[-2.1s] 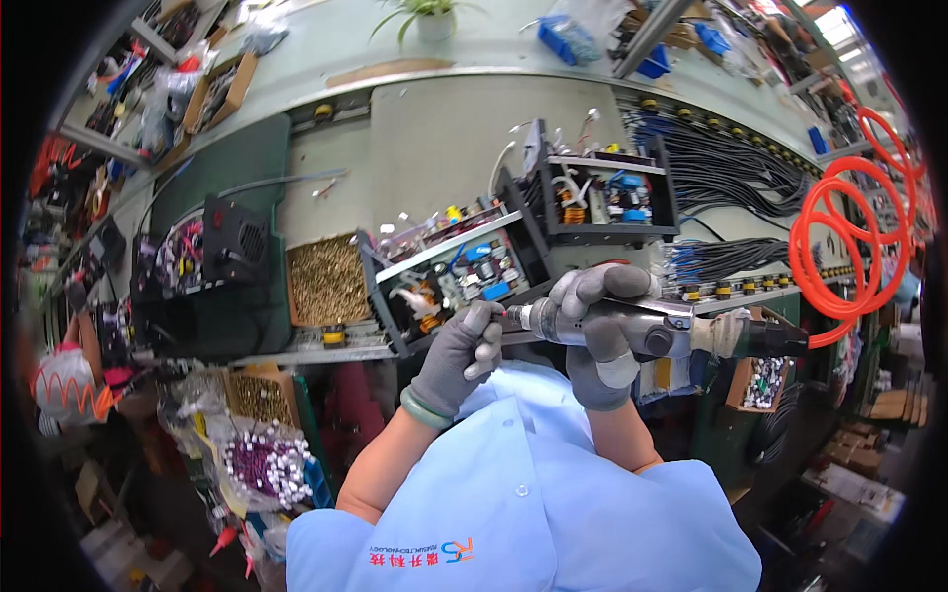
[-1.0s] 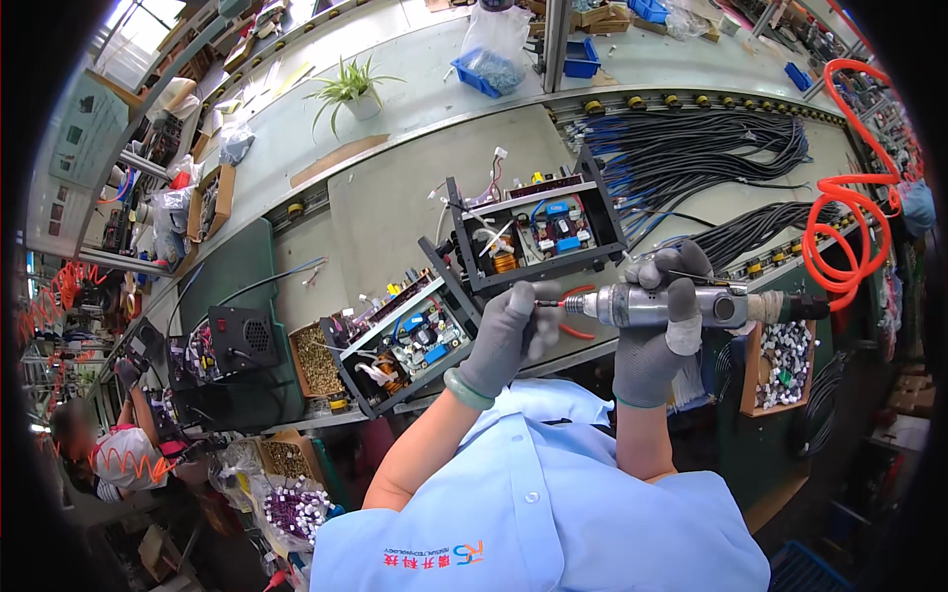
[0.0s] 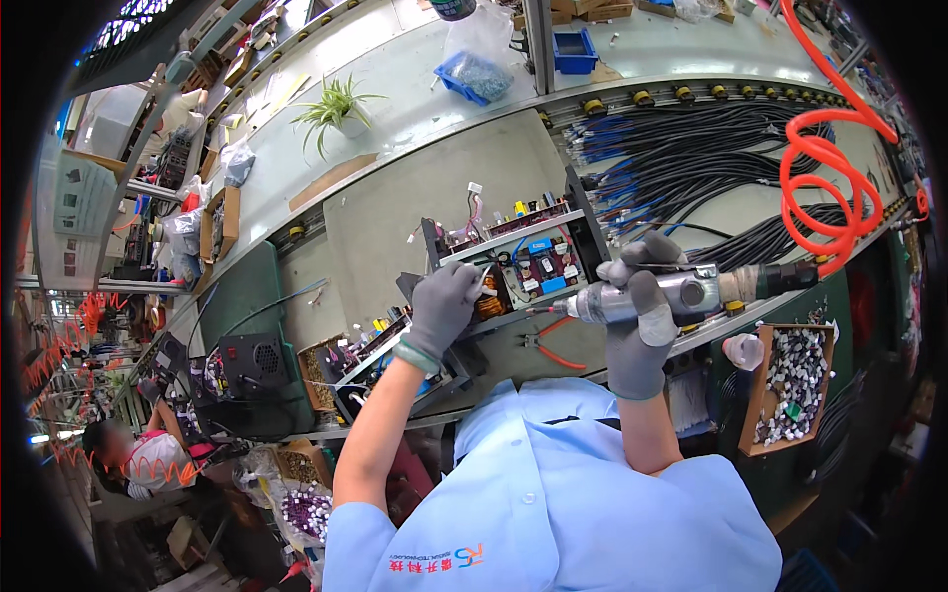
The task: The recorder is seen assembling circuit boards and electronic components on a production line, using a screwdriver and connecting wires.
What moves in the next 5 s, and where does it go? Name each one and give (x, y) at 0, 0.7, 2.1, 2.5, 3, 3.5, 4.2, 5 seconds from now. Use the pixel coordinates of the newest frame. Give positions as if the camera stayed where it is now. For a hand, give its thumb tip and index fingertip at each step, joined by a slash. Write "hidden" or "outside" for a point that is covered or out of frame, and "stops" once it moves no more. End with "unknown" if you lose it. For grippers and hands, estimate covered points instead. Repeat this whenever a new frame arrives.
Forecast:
silver pneumatic screwdriver with orange hose: (674, 293) (668, 294) (671, 290) (615, 263) (595, 258) (533, 275) (536, 271) (717, 359)
left hand: (475, 281)/(476, 277) (460, 262)/(452, 250) (507, 263)/(508, 250) (510, 303)/(508, 300) (509, 307)/(507, 304) (519, 328)/(513, 311) (508, 332)/(507, 309) (500, 326)/(476, 274)
right hand: (641, 279)/(651, 236) (636, 284)/(644, 243) (630, 274)/(647, 235) (561, 256)/(578, 218) (537, 265)/(550, 231) (492, 291)/(495, 260) (494, 296)/(500, 265) (684, 349)/(700, 336)

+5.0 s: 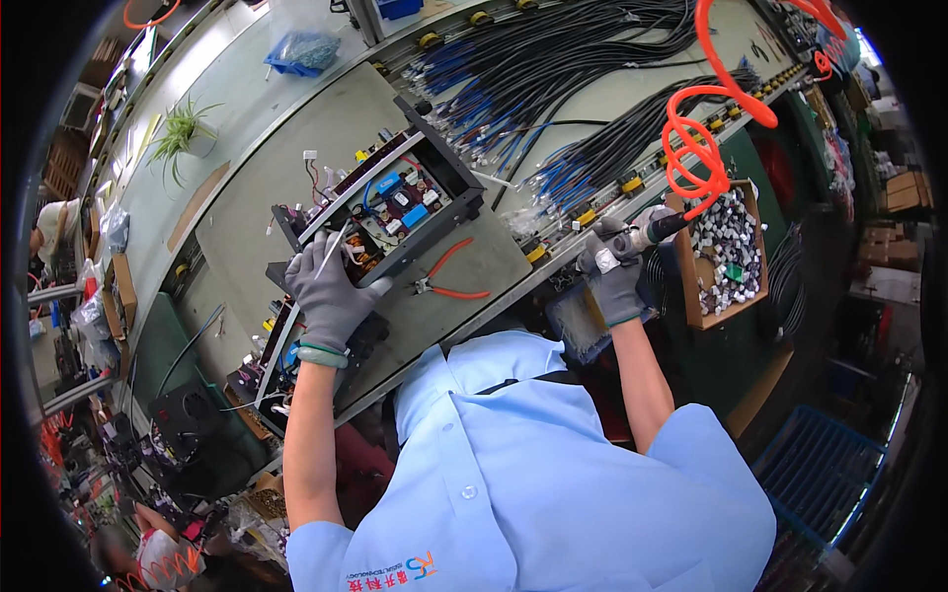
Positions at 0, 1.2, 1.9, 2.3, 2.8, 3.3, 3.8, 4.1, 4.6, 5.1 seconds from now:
silver pneumatic screwdriver with orange hose: (630, 241) (589, 276) stops
red-handled cutting pliers: (444, 278) (450, 277) (406, 218) (377, 215) (324, 332) (278, 368) (355, 391) (462, 282) (462, 274) (439, 299)
left hand: (382, 282)/(340, 238) (337, 236)/(348, 233) (331, 219)/(347, 217) (334, 216)/(347, 217) (286, 411)/(280, 396) (264, 379)/(274, 374) (274, 459)/(276, 447) (416, 447)/(414, 437) (324, 454)/(337, 430) (313, 383)/(321, 372)
right hand: (590, 242)/(602, 223) (477, 293)/(463, 261) (430, 230)/(428, 190) (413, 199)/(390, 180) (370, 311)/(330, 292) (305, 331)/(278, 329) (390, 371)/(378, 362) (497, 283)/(478, 251) (478, 271)/(473, 237) (413, 225)/(406, 230)

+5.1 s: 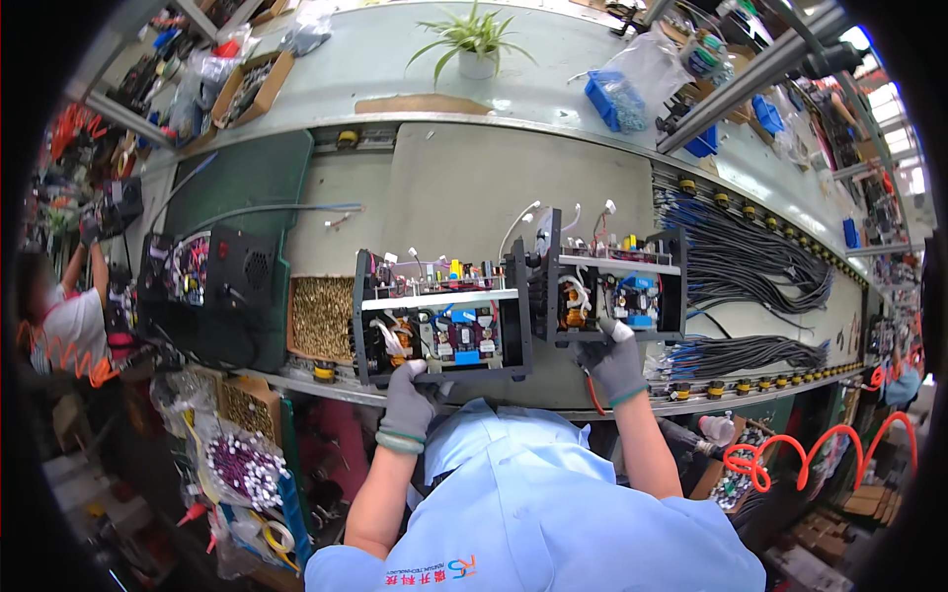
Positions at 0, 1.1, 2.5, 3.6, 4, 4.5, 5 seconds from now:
left hand: (416, 359)/(428, 354) (398, 359)/(398, 357) (413, 270)/(406, 248) (393, 281)/(383, 274) stops
right hand: (606, 317)/(593, 313) (556, 301)/(537, 290) (425, 270)/(444, 268) (457, 307)/(454, 303) (456, 313)/(454, 304) (456, 315)/(454, 306) (456, 321)/(451, 305)

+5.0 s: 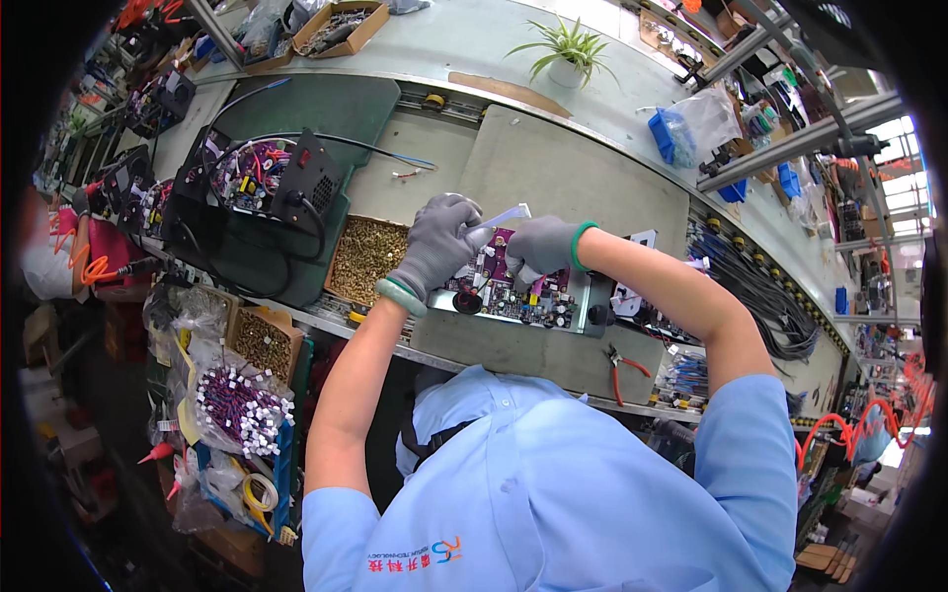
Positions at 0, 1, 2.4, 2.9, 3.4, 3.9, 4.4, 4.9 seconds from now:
black chassis with circuit boards: (511, 281) (491, 275) (487, 276) (482, 274) (488, 275) (514, 272) (514, 272) (509, 279)
left hand: (484, 234)/(471, 227) (428, 234)/(427, 232) (419, 239)/(409, 239) (411, 238)/(405, 234) (417, 235)/(420, 225) (470, 281)/(465, 273) (449, 285)/(441, 272) (440, 276)/(411, 245)
right hand: (526, 287)/(519, 273) (570, 263)/(562, 254) (556, 265)/(551, 257) (554, 265)/(547, 255) (560, 268)/(550, 256) (474, 287)/(468, 267) (468, 273)/(468, 267) (501, 249)/(507, 248)

